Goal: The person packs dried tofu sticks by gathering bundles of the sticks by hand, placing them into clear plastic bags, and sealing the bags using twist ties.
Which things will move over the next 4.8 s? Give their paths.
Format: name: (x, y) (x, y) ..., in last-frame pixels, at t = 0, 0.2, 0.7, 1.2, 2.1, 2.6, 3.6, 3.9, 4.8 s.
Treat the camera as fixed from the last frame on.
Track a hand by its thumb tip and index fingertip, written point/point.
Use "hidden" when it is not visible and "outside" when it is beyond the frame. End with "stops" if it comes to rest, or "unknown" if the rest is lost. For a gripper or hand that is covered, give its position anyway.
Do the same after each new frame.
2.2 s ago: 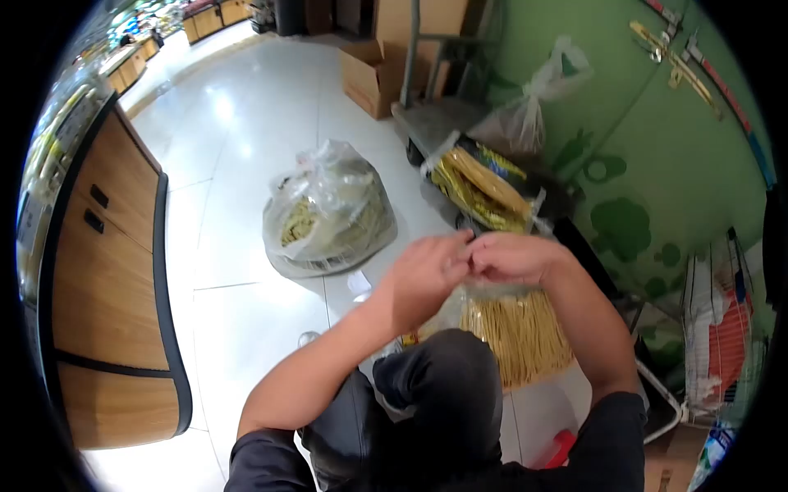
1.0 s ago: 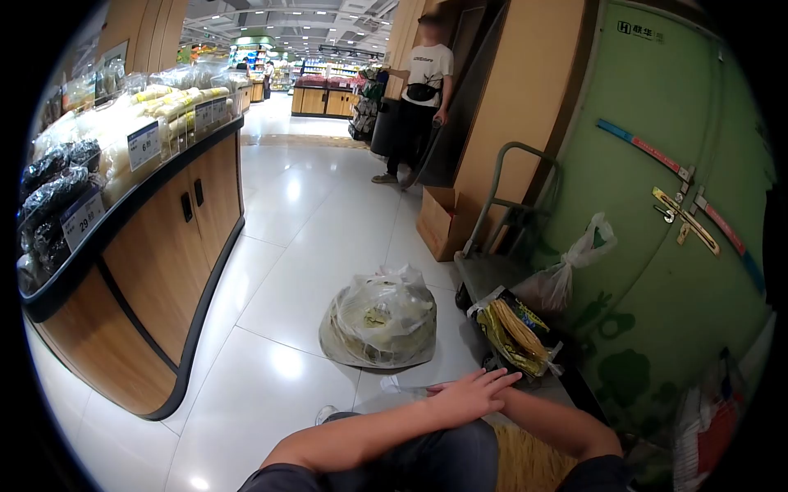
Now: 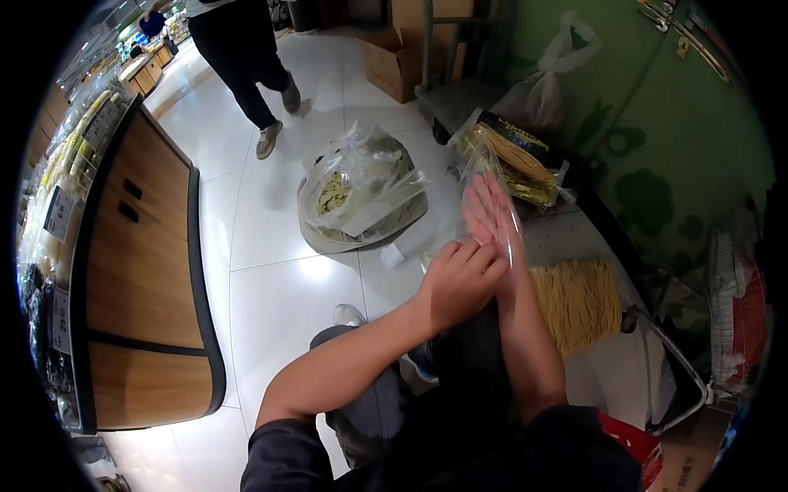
clear plastic bag: (483, 203) (486, 207) (465, 225) (464, 245) (447, 275) (449, 281) (427, 281) (413, 282) (508, 328)
left hand: (494, 276)/(492, 268) (498, 269)/(497, 262) (421, 178)/(438, 184) (432, 201)/(435, 195) (398, 214)/(395, 210) (392, 239)/(397, 232) (373, 235)/(372, 235) (358, 226)/(347, 210) (348, 226)/(339, 219)
right hand: (492, 196)/(487, 176) (494, 195)/(489, 177) (478, 253)/(469, 222) (473, 291)/(469, 261) (482, 308)/(472, 285) (481, 320)/(469, 294) (468, 334)/(455, 308) (459, 333)/(441, 304) (507, 347)/(501, 315)

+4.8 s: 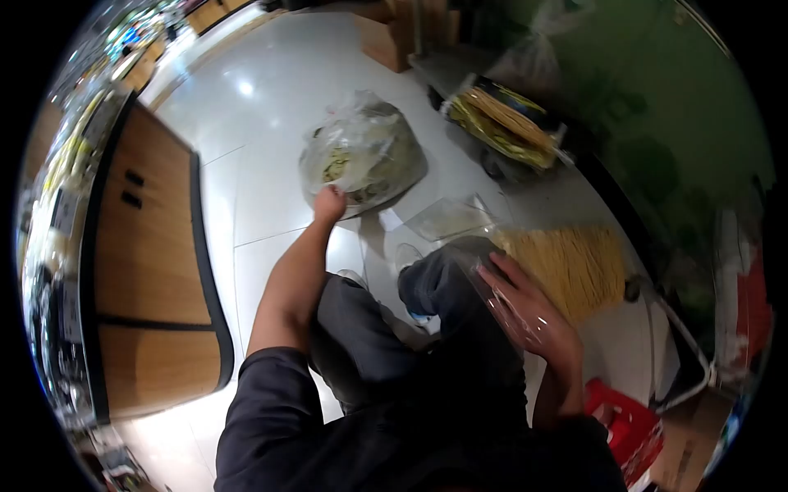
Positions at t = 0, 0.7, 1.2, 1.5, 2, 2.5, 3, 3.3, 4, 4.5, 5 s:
clear plastic bag: (492, 283) (545, 327) (559, 321) (601, 338) (607, 332) (596, 291) (566, 257) (499, 241) (459, 213) (456, 204) (453, 210)
left hand: (342, 192)/(333, 186) (354, 170)/(347, 172) (532, 314)/(604, 305) (569, 313)/(626, 336) (553, 318)/(619, 332) (552, 264)/(581, 277) (523, 215)/(538, 215) (439, 221)/(452, 215) (460, 235)/(457, 216) (451, 230)/(451, 210) (438, 210)/(438, 194)
right hand: (492, 303)/(484, 269) (536, 334)/(546, 297) (551, 322)/(551, 286) (628, 332)/(613, 294) (644, 354)/(621, 308) (639, 347)/(618, 299) (626, 300)/(608, 272) (559, 267)/(543, 246) (465, 213)/(463, 212) (450, 220)/(448, 210) (478, 259)/(471, 261)

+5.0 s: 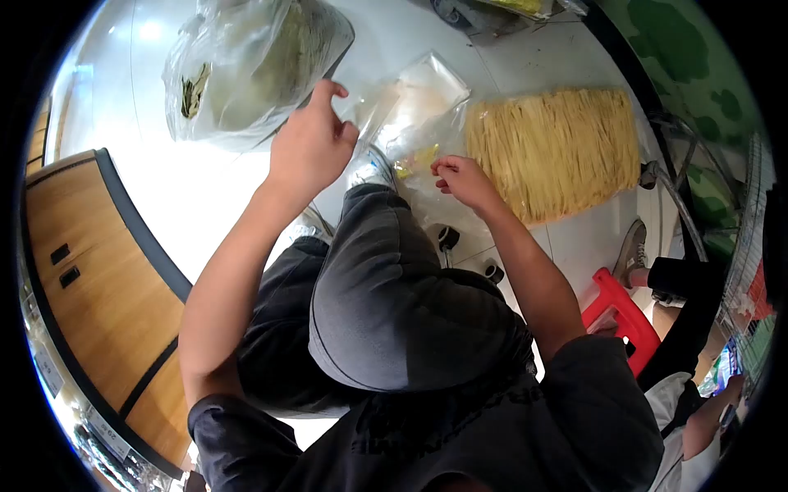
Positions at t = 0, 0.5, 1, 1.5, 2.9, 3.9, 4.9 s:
clear plastic bag: (373, 117) (368, 108) (349, 94) (350, 92) (362, 77) (356, 71) (353, 74)
left hand: (345, 127)/(339, 97) (351, 118)/(345, 89) (333, 105)/(329, 77) (334, 100)/(331, 71) (355, 91)/(354, 67) (346, 85)/(348, 67) (341, 85)/(343, 66)
right hand: (441, 161)/(432, 162) (405, 173)/(416, 161) (459, 133)/(461, 130) (466, 142)/(473, 141) (485, 136)/(511, 131) (471, 136)/(491, 120) (489, 138)/(510, 112)

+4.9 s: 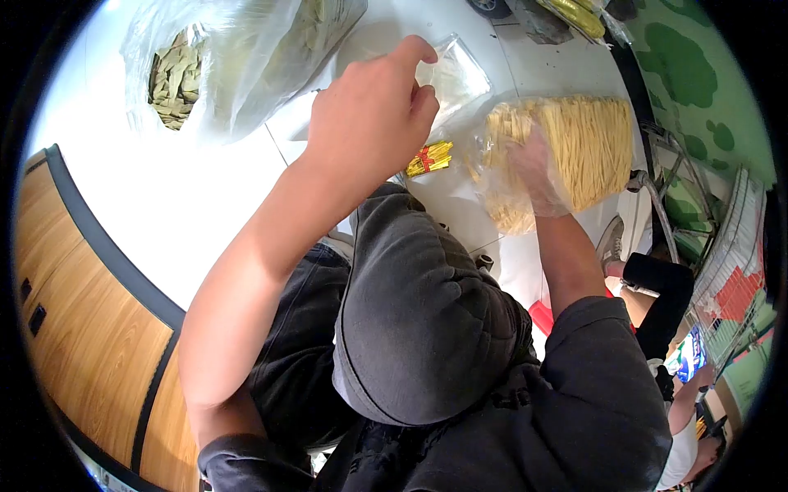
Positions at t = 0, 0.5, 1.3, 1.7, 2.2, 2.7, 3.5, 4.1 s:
clear plastic bag: (440, 80) (434, 67) (443, 68) (432, 78) (475, 103) (468, 106) (446, 136) (446, 117)
bundle of dried tofu sticks: hidden hidden (496, 146) (491, 154) (521, 179) (499, 191) (491, 133) (490, 124)
left hand: (422, 93)/(422, 64) (417, 88)/(419, 44) (418, 82)/(420, 39) (408, 94)/(409, 57) (457, 103)/(463, 62) (446, 107)/(450, 66) (437, 101)/(442, 66) (423, 94)/(423, 64)
right hand: (507, 141)/(531, 117) (487, 128)/(499, 111) (476, 156)/(492, 123) (475, 157)/(482, 135) (509, 170)/(520, 146) (483, 207)/(490, 173) (469, 105)/(481, 90) (464, 94)/(477, 81)

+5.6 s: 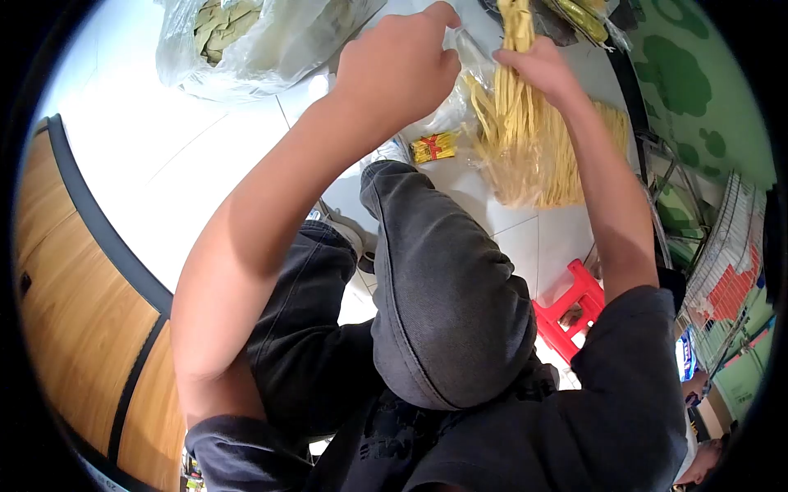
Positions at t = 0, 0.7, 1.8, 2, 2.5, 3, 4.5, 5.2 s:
clear plastic bag: (465, 71) (474, 84) (418, 90) (414, 90) (391, 78) stops
bundle of dried tofu sticks: (515, 86) (541, 49) (667, 169) (587, 135) (551, 151) (549, 136) (615, 146) (611, 126)
left hand: (437, 48)/(442, 22) (455, 81)/(467, 52) (507, 134)/(503, 126) (493, 137)/(494, 127) (469, 130)/(476, 120) (457, 123)/(465, 114) (429, 96)/(433, 87) (620, 133)/(591, 109)
right hand: (502, 49)/(510, 55) outside (711, 127)/(700, 120) (610, 89)/(605, 91) (563, 111)/(581, 117) (557, 116)/(559, 118) (615, 131)/(620, 132) (611, 98)/(604, 95)

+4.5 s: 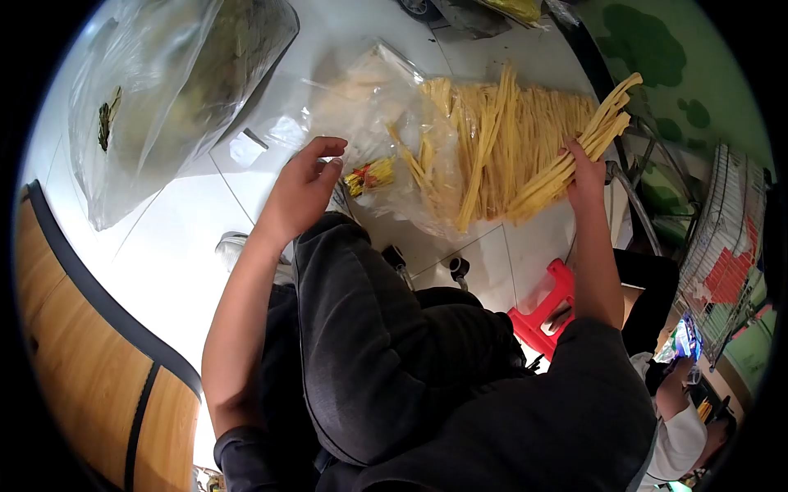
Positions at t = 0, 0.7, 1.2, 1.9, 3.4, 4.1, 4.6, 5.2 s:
clear plastic bag: (330, 121) (330, 121) (330, 121) (330, 121) (330, 121) (330, 121) (330, 121) (308, 111)
bundle of dried tofu sticks: (574, 153) (548, 153) (523, 81) (619, 143) (559, 146) (508, 102) (452, 121) (415, 121)
left hand: (338, 161)/(346, 146) (544, 178)/(523, 134) (482, 173)/(474, 98) (498, 77)/(507, 55) (601, 174)/(602, 125) (358, 124)/(338, 94) (320, 147)/(319, 121) (287, 116)/(260, 127)
right hand: (571, 137)/(578, 135) (550, 114)/(544, 107) (510, 76)/(506, 56) (621, 119)/(636, 117) (541, 116)/(553, 111) (495, 134)/(500, 117) (433, 156)/(439, 137) (399, 158)/(404, 138)

